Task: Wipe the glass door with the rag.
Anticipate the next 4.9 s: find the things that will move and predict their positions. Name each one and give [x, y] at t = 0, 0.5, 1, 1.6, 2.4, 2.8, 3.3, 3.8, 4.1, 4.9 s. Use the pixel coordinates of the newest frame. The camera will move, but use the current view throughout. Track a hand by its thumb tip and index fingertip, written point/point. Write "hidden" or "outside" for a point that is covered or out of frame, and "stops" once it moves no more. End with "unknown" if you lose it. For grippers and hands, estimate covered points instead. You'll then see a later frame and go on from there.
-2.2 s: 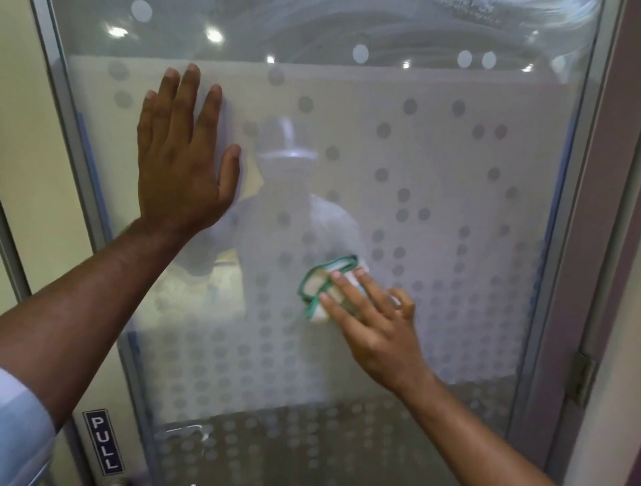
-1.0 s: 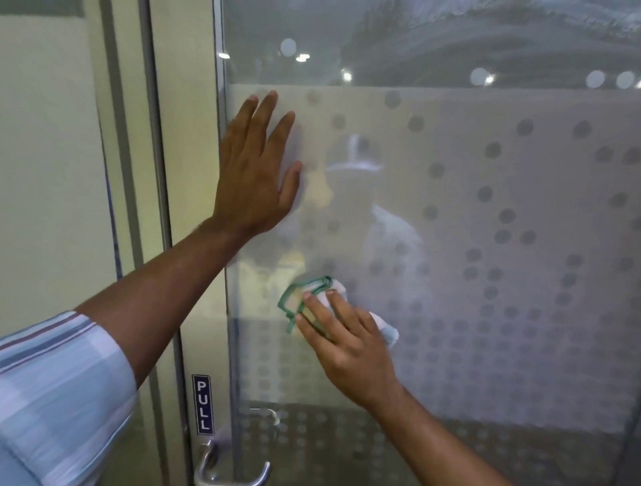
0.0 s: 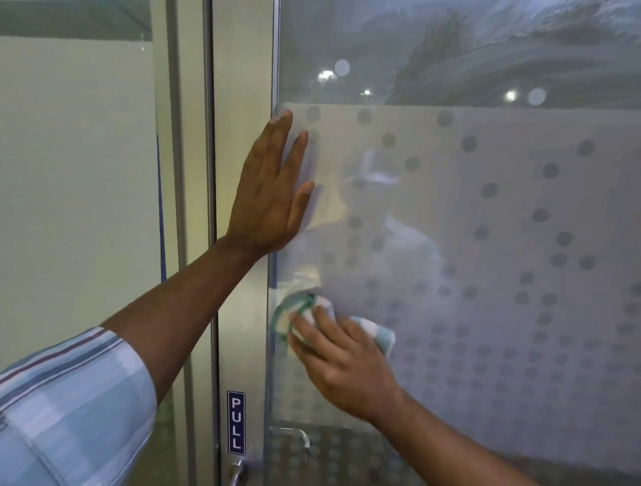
striped rag with green trim: [322, 326] [327, 177] [361, 104] [493, 34] outside outside [375, 75] outside outside [516, 115]
left hand: [305, 175]/[291, 132] [294, 177]/[283, 133] [308, 182]/[282, 130] [358, 163]/[321, 106] [354, 156]/[321, 103] [355, 155]/[321, 102] [346, 156]/[320, 102] [347, 156]/[322, 104] [354, 156]/[325, 105] [345, 155]/[323, 104]
right hand: [314, 345]/[300, 330] [333, 204]/[316, 186] [352, 146]/[346, 111] [495, 67]/[499, 30] outside [430, 31]/outside [379, 112]/[366, 79] outside outside [489, 163]/[501, 114]

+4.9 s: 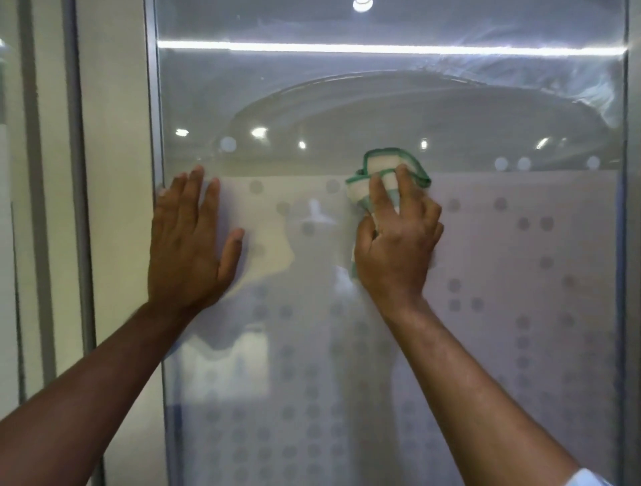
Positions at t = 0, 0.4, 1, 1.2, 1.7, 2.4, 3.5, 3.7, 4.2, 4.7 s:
striped rag with green trim: [387, 183] [251, 241] [416, 229] [527, 218] [576, 266] [313, 281] [506, 301] [580, 311] [504, 380] [315, 392]
left hand: [236, 228]/[207, 179] [225, 230]/[203, 180] [231, 231]/[210, 182] [230, 229]/[208, 184] [231, 229]/[210, 183] [228, 227]/[207, 183] [281, 302]/[253, 256] [281, 302]/[253, 255] [280, 302]/[254, 256] [259, 305]/[231, 257]
right hand: [373, 225]/[375, 182] [250, 277]/[235, 249] [425, 259]/[410, 232] [524, 254]/[522, 216] [554, 284]/[577, 258] [294, 324]/[298, 283] [512, 331]/[508, 296] [568, 338]/[578, 305] [480, 400]/[496, 371] [300, 430]/[296, 390]

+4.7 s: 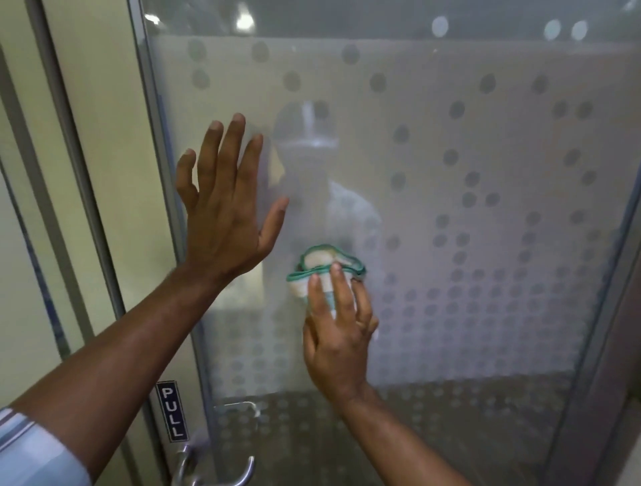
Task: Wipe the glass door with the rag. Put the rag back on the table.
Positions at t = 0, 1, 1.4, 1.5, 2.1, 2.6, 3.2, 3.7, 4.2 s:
striped rag with green trim: [327, 279] [193, 28] [233, 184] [232, 267] outside hidden hidden hidden hidden
left hand: [271, 191]/[239, 135] [185, 180]/[153, 125] [191, 264]/[189, 223] [198, 326]/[209, 284] outside unknown
right hand: [313, 311]/[310, 276] [223, 73]/[198, 31] [250, 221]/[261, 166] [246, 290]/[259, 230] outside unknown

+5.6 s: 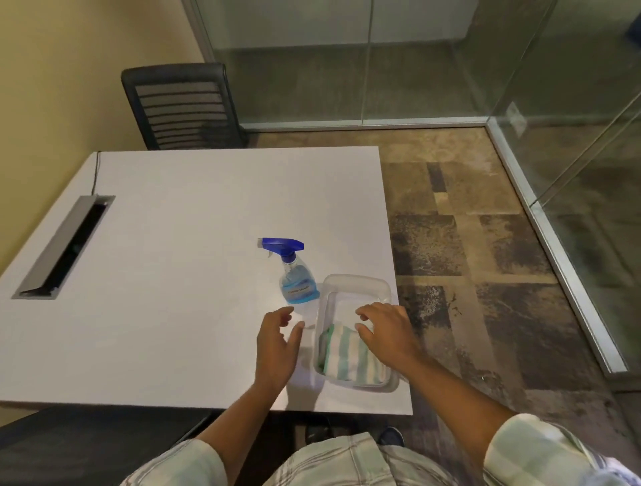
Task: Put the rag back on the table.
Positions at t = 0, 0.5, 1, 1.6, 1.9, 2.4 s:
spray bottle with blue trigger head: [294, 273] [296, 274] [299, 280] [346, 252] [356, 282] [357, 295]
left hand: [300, 322]/[289, 307] [294, 292]/[286, 268] [290, 289]/[284, 273] [339, 273]/[332, 253] [351, 292]/[346, 274] [348, 296]/[349, 282]
right hand: [354, 319]/[354, 307] [294, 275]/[302, 252] [294, 278]/[296, 260] [346, 255]/[353, 239] [358, 281]/[364, 267] [358, 291]/[365, 279]

